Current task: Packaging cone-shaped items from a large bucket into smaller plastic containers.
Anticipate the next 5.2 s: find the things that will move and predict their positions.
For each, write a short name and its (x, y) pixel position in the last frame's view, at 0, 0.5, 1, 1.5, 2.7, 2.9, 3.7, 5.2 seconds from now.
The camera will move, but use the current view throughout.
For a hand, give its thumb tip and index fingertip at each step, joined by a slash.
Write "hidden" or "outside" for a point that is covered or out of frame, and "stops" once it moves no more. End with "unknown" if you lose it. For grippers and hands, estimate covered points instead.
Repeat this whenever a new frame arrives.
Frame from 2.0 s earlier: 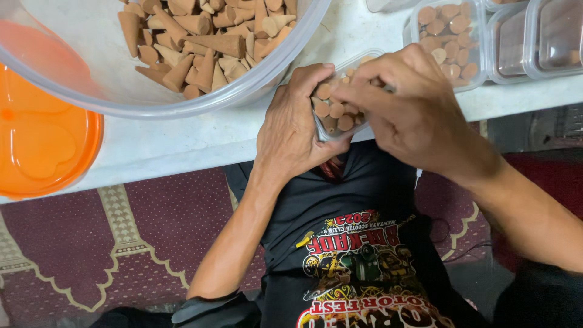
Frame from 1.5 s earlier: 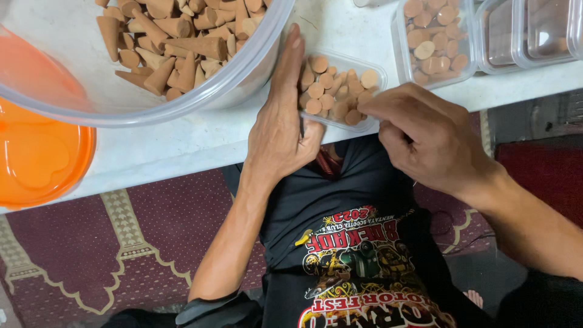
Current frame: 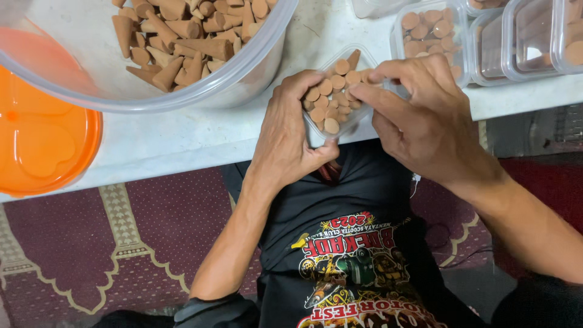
small clear plastic container of cones: (340, 96) (341, 91) (340, 96) (345, 94) (347, 86) (348, 90) (348, 96) (337, 104)
left hand: (336, 134)/(316, 76) (344, 126)/(327, 87) (341, 128)/(320, 84) (337, 131)/(320, 79) (344, 117)/(320, 69) (343, 119)/(319, 67) (349, 126)/(336, 71) (319, 127)/(305, 78)
right hand: (388, 97)/(356, 87) (368, 86)/(333, 76) (362, 85)/(326, 79) (384, 76)/(356, 65) (394, 65)/(377, 57) (384, 75)/(365, 72) (372, 88)/(352, 80) (341, 102)/(336, 102)

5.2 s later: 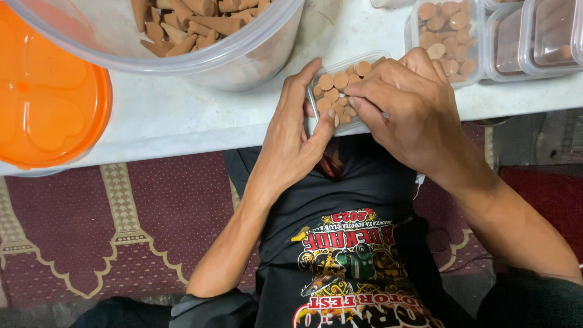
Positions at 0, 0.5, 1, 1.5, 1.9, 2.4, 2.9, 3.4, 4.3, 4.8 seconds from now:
small clear plastic container of cones: (348, 92) (347, 98) (348, 102) (355, 98) (357, 97) (358, 97) (362, 95) (362, 93) (364, 93) (367, 95)
left hand: (329, 113)/(318, 64) (328, 115)/(319, 64) (329, 111)/(321, 63) (333, 82)/(337, 66) (349, 80)/(339, 67) (350, 82)/(342, 78) (354, 84)/(339, 81) (360, 84)/(342, 77) (377, 117)/(361, 84) (373, 128)/(359, 84)
right hand: (353, 90)/(348, 90) (346, 89)/(351, 77) (346, 90)/(353, 82) (353, 83)/(351, 80) (390, 111)/(383, 93) (389, 109)/(394, 73) (392, 104)/(393, 74) (401, 106)/(389, 87) (403, 105)/(392, 85) (390, 117)/(386, 105)

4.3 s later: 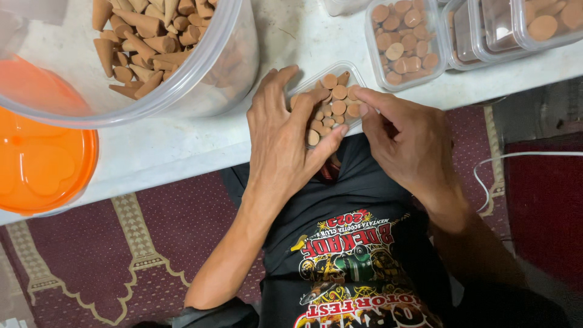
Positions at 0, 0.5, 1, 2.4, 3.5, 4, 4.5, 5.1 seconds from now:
left hand: (342, 126)/(323, 96) (343, 135)/(321, 97) (339, 139)/(306, 101) (332, 133)/(310, 95) (321, 136)/(301, 91) (329, 127)/(297, 89) (323, 130)/(298, 88) (330, 123)/(300, 81)
right hand: (368, 109)/(356, 91) (357, 122)/(352, 111) (364, 120)/(369, 113) (359, 115)/(346, 91) (330, 134)/(319, 113) (334, 131)/(325, 105) (325, 135)/(317, 122) (333, 119)/(322, 106)

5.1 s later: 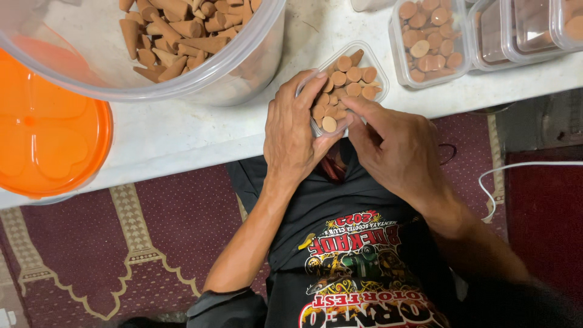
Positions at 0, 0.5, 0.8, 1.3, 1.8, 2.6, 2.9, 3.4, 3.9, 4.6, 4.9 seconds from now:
small clear plastic container of cones: (345, 89) (328, 103) (328, 103) (328, 103) (328, 103) (328, 103) (328, 103) (328, 103) (328, 103) (347, 93) (345, 95)
brown incense cone: hidden hidden hidden hidden hidden hidden hidden (198, 13) (378, 57) (386, 81) (360, 78)
left hand: (350, 117)/(324, 71) (256, 171)/(250, 134) outside outside (123, 62)/(132, 41) (155, 60)/(153, 64) (132, 64)/(141, 49) (110, 48)/(119, 30) unknown
right hand: (355, 112)/(344, 98) outside outside outside (245, 22)/(257, 49) (207, 40)/(210, 36) (220, 57)/(234, 46) outside/(219, 22) (374, 16)/(365, 54) (379, 60)/(397, 85) (361, 75)/(357, 69)

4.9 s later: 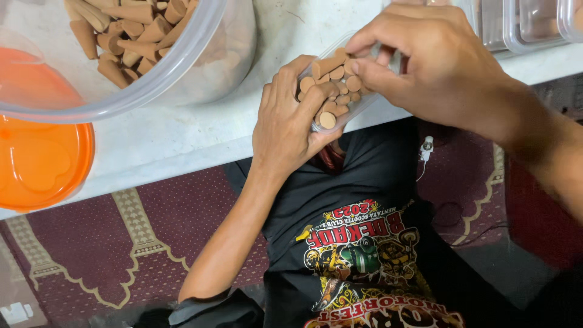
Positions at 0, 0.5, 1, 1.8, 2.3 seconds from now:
small clear plastic container of cones: (337, 84) (330, 95) (345, 87) (338, 81) (339, 81)
brown incense cone: (352, 66) (343, 59) (376, 66) hidden hidden
left hand: (350, 113)/(335, 88) (335, 114)/(329, 96) (340, 110)/(329, 97) (345, 115)/(318, 76) (343, 115)/(317, 75)
right hand: (353, 62)/(348, 56) (347, 58)/(332, 49) (368, 75)/(377, 52) (336, 85)/(335, 79) (335, 90)/(341, 95)

